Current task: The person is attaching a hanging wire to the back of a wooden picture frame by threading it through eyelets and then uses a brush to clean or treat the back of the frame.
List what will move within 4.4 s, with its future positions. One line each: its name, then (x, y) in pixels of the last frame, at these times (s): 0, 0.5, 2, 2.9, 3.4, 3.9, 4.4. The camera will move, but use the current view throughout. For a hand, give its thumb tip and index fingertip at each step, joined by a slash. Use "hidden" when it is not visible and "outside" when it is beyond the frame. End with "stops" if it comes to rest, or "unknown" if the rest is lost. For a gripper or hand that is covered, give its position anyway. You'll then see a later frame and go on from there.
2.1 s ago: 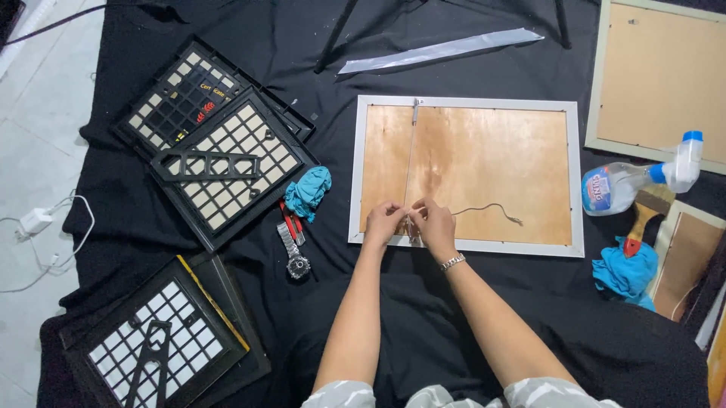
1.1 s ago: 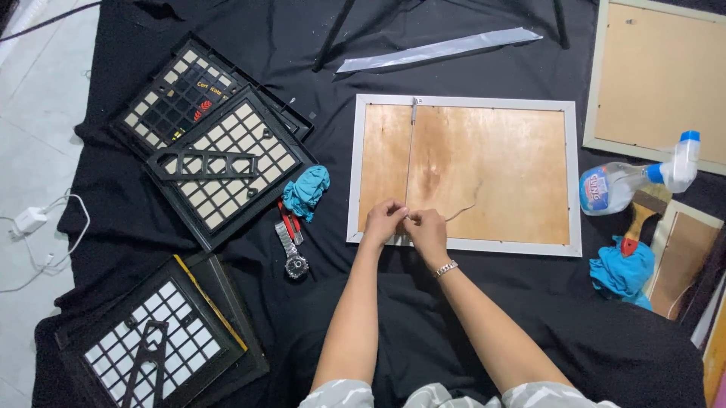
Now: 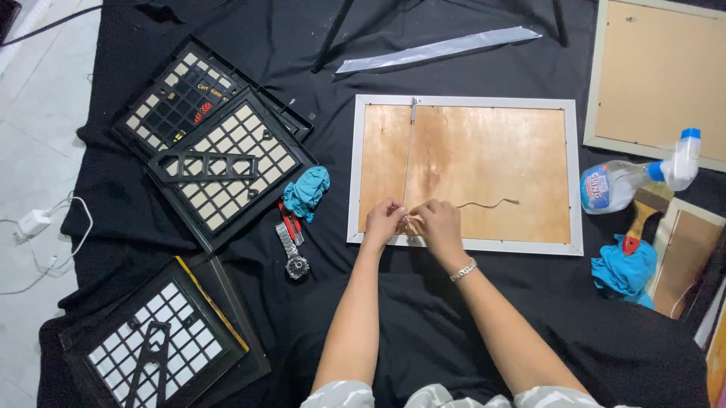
right hand: (410, 221)/(414, 215) (411, 218)/(415, 218) (415, 222)/(416, 224) (407, 221)/(414, 220) (406, 220)/(406, 221) (395, 226)/(406, 227) (405, 224)/(407, 224)

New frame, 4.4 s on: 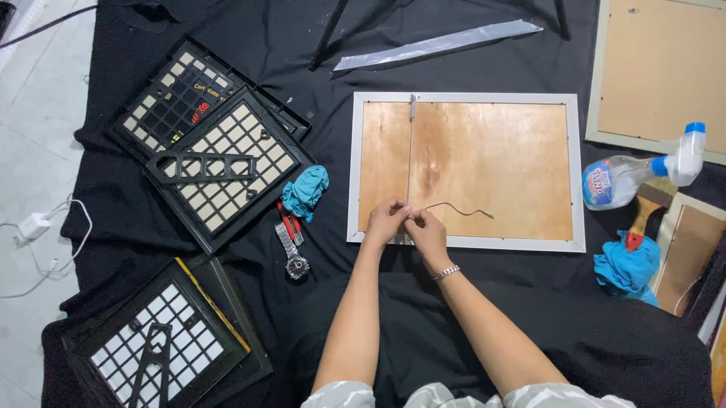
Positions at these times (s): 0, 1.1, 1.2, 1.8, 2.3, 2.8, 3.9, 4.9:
right hand: (407, 223)/(409, 223) (411, 223)/(413, 223) (416, 222)/(416, 224) (441, 209)/(447, 200) (411, 221)/(415, 219) (411, 221)/(411, 219) (413, 225)/(418, 226) (415, 226)/(419, 224)

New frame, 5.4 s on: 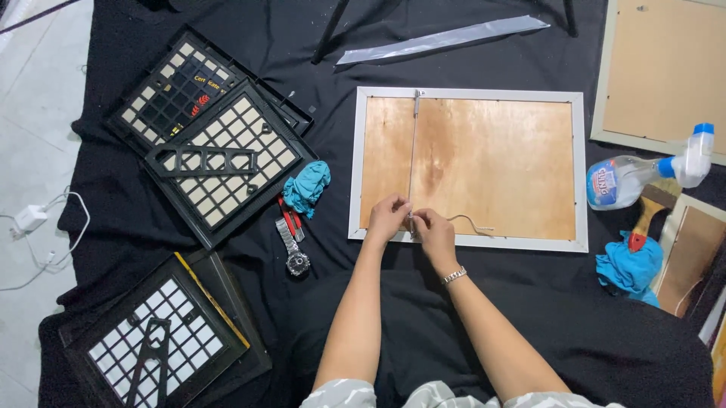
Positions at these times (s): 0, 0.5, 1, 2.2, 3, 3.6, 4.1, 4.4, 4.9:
right hand: (414, 219)/(415, 217) (401, 225)/(410, 228) (414, 226)/(418, 229) (415, 221)/(416, 220) (414, 221)/(418, 221) (402, 229)/(413, 229) (411, 227)/(415, 231) (430, 212)/(431, 219) (418, 223)/(420, 221)

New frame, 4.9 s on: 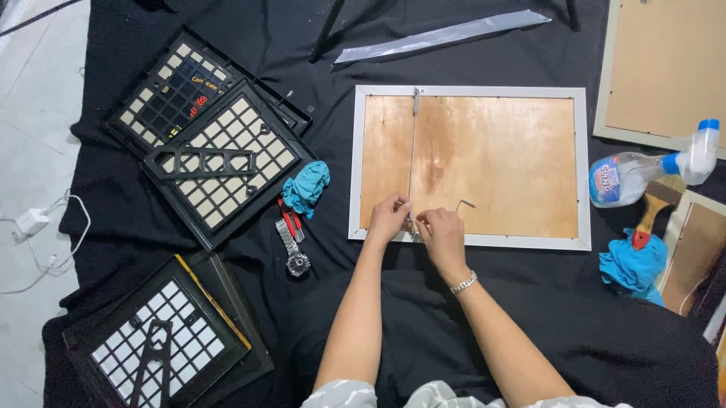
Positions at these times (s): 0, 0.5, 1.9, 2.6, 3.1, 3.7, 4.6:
right hand: (417, 223)/(420, 220) (415, 223)/(416, 221) (440, 220)/(443, 223) (416, 223)/(422, 222) (414, 225)/(416, 225) (412, 228)/(419, 228) (432, 224)/(434, 231)

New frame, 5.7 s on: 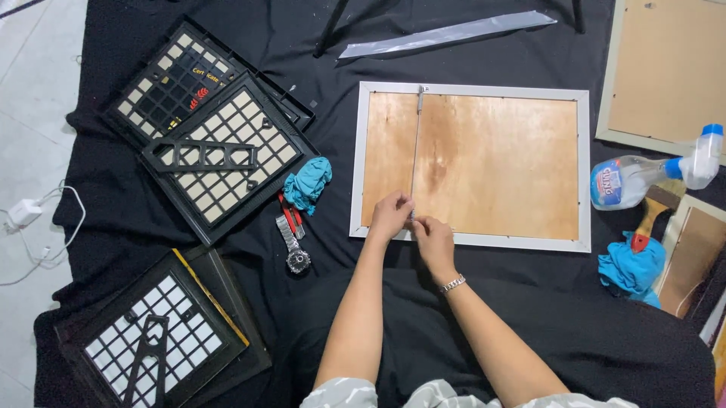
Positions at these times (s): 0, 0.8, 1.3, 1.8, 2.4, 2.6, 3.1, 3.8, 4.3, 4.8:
right hand: (414, 224)/(414, 224) (412, 228)/(417, 229) (419, 225)/(420, 231) (418, 226)/(422, 220) (418, 222)/(423, 222) (417, 222)/(425, 222) (416, 227)/(416, 226) (411, 230)/(416, 231) (413, 229)/(420, 229) (444, 212)/(442, 210)

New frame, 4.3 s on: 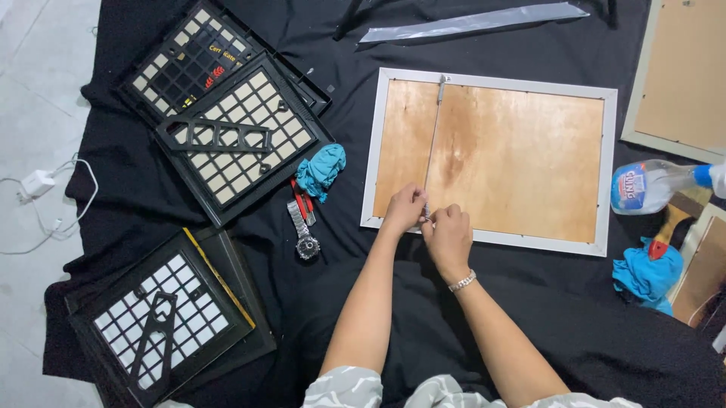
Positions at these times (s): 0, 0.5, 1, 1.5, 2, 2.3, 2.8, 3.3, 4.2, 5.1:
left hand: (424, 198)/(424, 198) (430, 200)/(428, 201) (427, 198)/(424, 198) (427, 199)/(424, 199) (427, 197)/(426, 199) (429, 198)/(427, 199) (432, 212)/(428, 207) (428, 205)/(426, 197) (428, 201)/(428, 204) (431, 207)/(427, 203)
right hand: (426, 224)/(433, 224) (460, 209)/(457, 207) (424, 219)/(431, 216) (422, 221)/(432, 217) (423, 222)/(427, 220) (424, 220)/(427, 219) (430, 219)/(431, 217) (429, 213)/(430, 211) (425, 216)/(428, 214) (431, 212)/(431, 205)

